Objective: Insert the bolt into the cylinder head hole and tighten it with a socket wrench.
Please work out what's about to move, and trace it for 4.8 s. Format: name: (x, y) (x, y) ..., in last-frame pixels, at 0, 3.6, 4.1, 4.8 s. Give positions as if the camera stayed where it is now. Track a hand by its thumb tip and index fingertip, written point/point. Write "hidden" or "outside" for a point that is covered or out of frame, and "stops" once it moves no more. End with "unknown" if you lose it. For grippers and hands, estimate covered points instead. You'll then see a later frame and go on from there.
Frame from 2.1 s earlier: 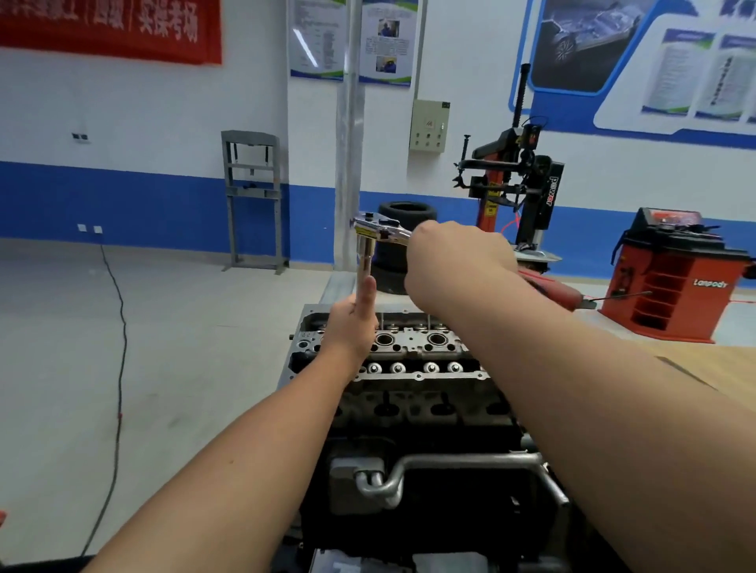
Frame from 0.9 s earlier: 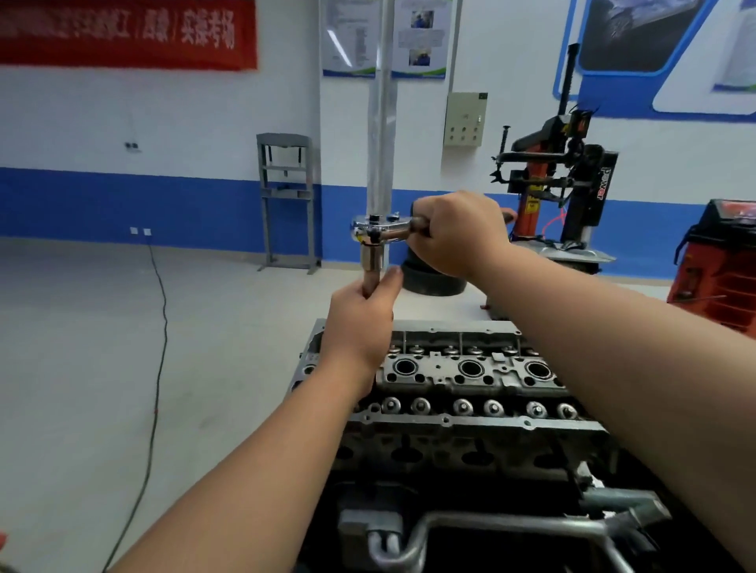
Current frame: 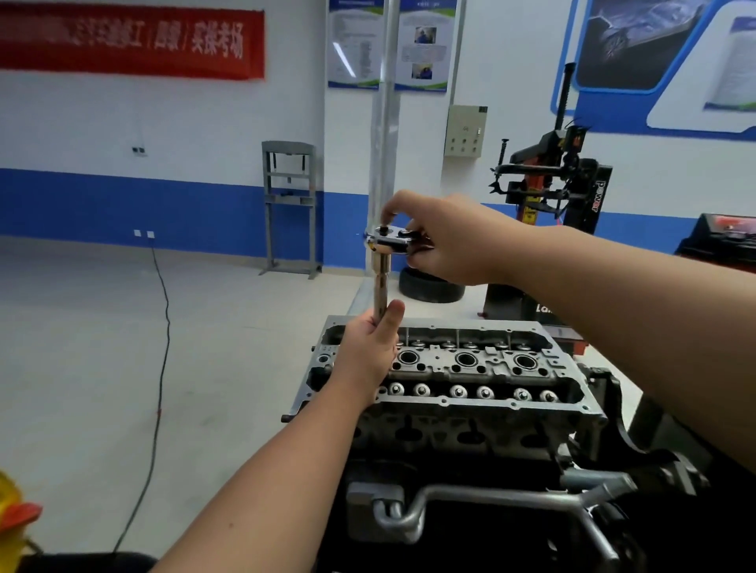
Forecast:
left hand: (408, 297)/(392, 331) (386, 293)/(413, 335) (390, 291)/(400, 336) (400, 331)/(385, 335)
right hand: (411, 250)/(381, 223) outside (361, 229)/(375, 231) (368, 231)/(357, 260)

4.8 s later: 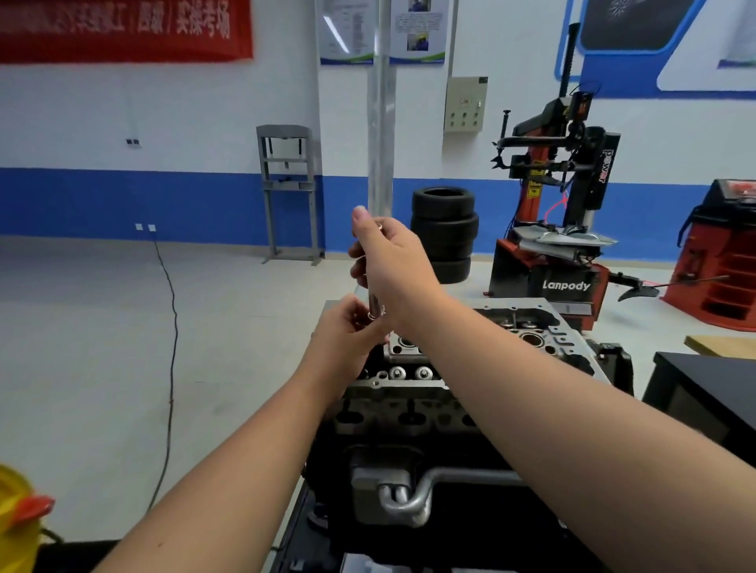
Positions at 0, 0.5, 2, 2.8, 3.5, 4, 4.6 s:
left hand: (398, 313)/(383, 318) (391, 306)/(380, 317) (393, 308)/(384, 319) (378, 294)/(400, 315) (382, 301)/(403, 327) (374, 301)/(393, 314) (385, 300)/(385, 317)
right hand: (358, 208)/(349, 239) (376, 221)/(360, 233) (346, 229)/(362, 254) (361, 225)/(376, 247) (358, 223)/(371, 248) (345, 222)/(371, 248) (360, 216)/(355, 246)

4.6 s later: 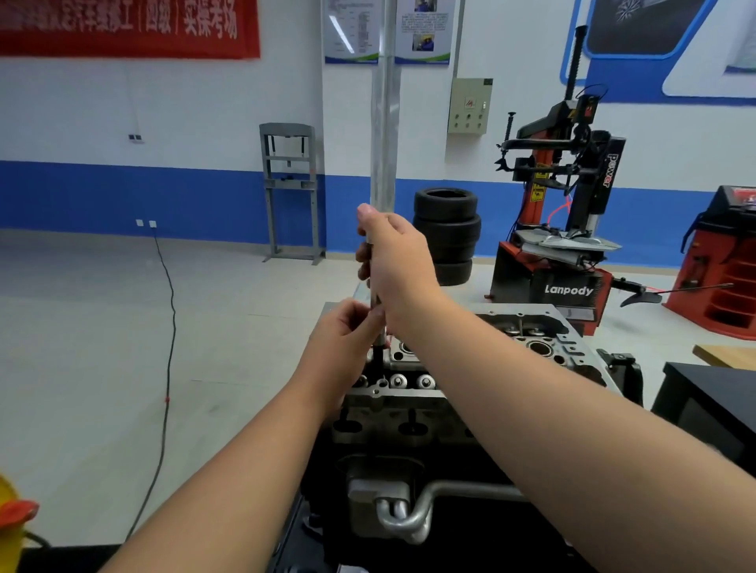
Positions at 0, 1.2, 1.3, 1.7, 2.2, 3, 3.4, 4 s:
right hand: (363, 214)/(357, 246) (365, 215)/(364, 241) (370, 214)/(358, 241) (361, 219)/(375, 253) (369, 209)/(356, 240) (352, 209)/(365, 250) (371, 219)/(358, 245) (370, 218)/(367, 242)

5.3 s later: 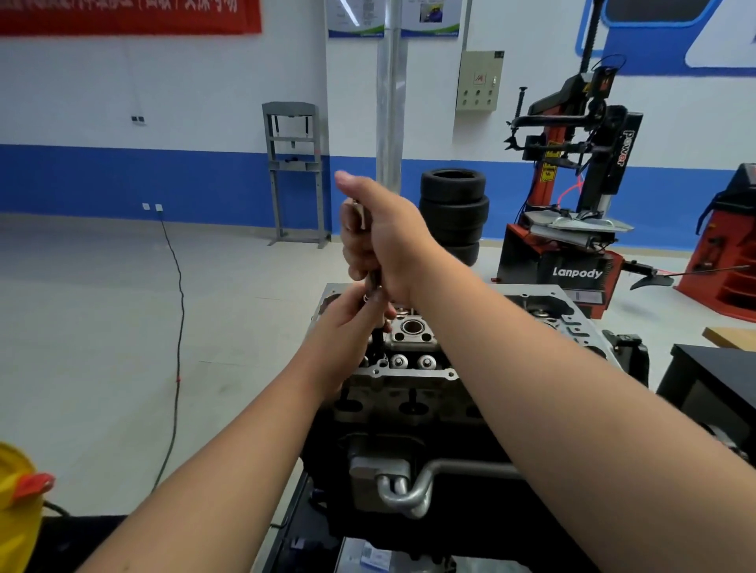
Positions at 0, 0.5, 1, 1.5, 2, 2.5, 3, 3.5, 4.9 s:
left hand: (385, 285)/(398, 302) (390, 287)/(386, 302) (392, 298)/(386, 310) (379, 280)/(400, 312) (370, 275)/(396, 301) (377, 276)/(395, 308) (386, 283)/(394, 303) (379, 276)/(399, 307) (377, 279)/(391, 300)
right hand: (339, 185)/(360, 227) (364, 190)/(362, 223) (371, 197)/(360, 223) (367, 193)/(365, 212) (358, 192)/(375, 221) (371, 195)/(366, 220) (374, 184)/(360, 208) (352, 189)/(359, 216) (359, 182)/(358, 205)

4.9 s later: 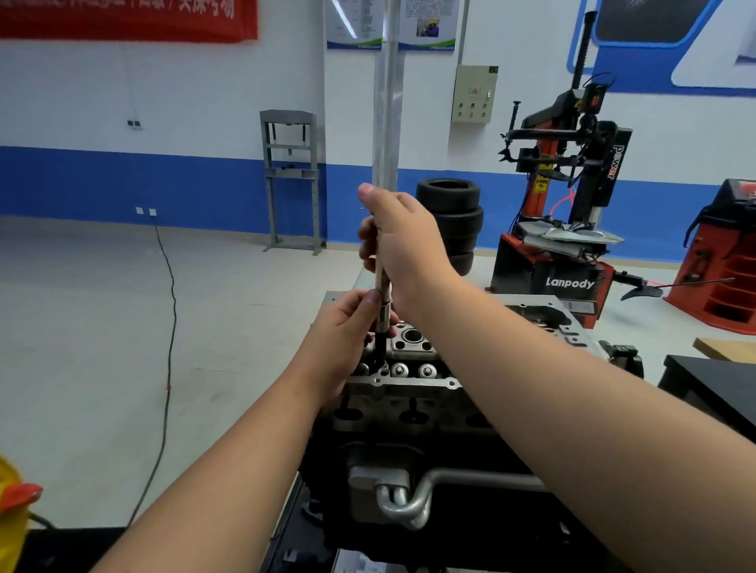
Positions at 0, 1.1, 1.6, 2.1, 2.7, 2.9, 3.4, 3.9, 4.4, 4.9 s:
left hand: (379, 288)/(392, 309) (383, 290)/(395, 311) (378, 289)/(406, 306) (375, 281)/(392, 301) (400, 296)/(390, 304) (376, 287)/(402, 302) (384, 290)/(396, 307) (395, 299)/(384, 306) (382, 288)/(400, 309) (376, 276)/(408, 305)
right hand: (365, 193)/(362, 215) (365, 195)/(368, 215) (346, 196)/(363, 227) (363, 189)/(366, 222) (358, 197)/(363, 224) (350, 194)/(368, 223) (364, 198)/(368, 227) (366, 203)/(359, 218) (362, 192)/(371, 214) (365, 196)/(385, 224)

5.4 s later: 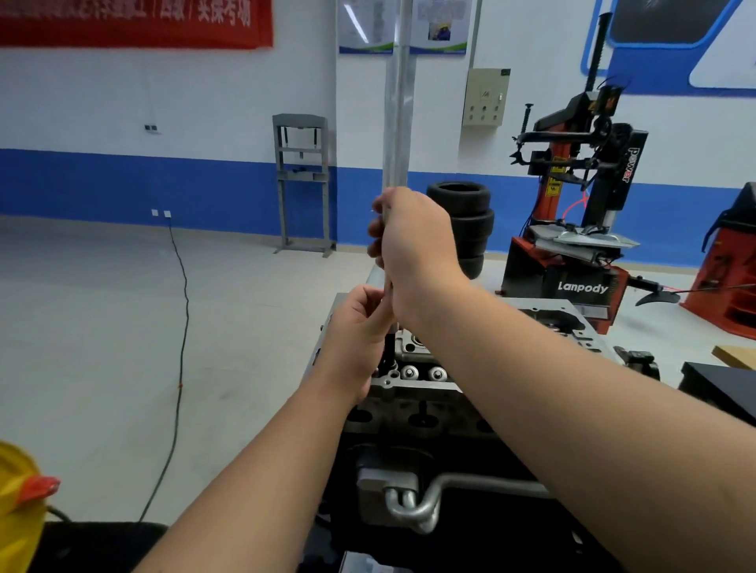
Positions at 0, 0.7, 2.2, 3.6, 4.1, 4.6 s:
left hand: (403, 288)/(402, 305) (412, 293)/(401, 312) (396, 287)/(415, 320) (398, 286)/(407, 310) (395, 288)/(414, 316) (385, 283)/(411, 313)
right hand: (384, 202)/(375, 220) (383, 198)/(371, 213) (387, 184)/(377, 215) (391, 184)/(380, 214) (391, 173)/(384, 211) (397, 179)/(386, 213)

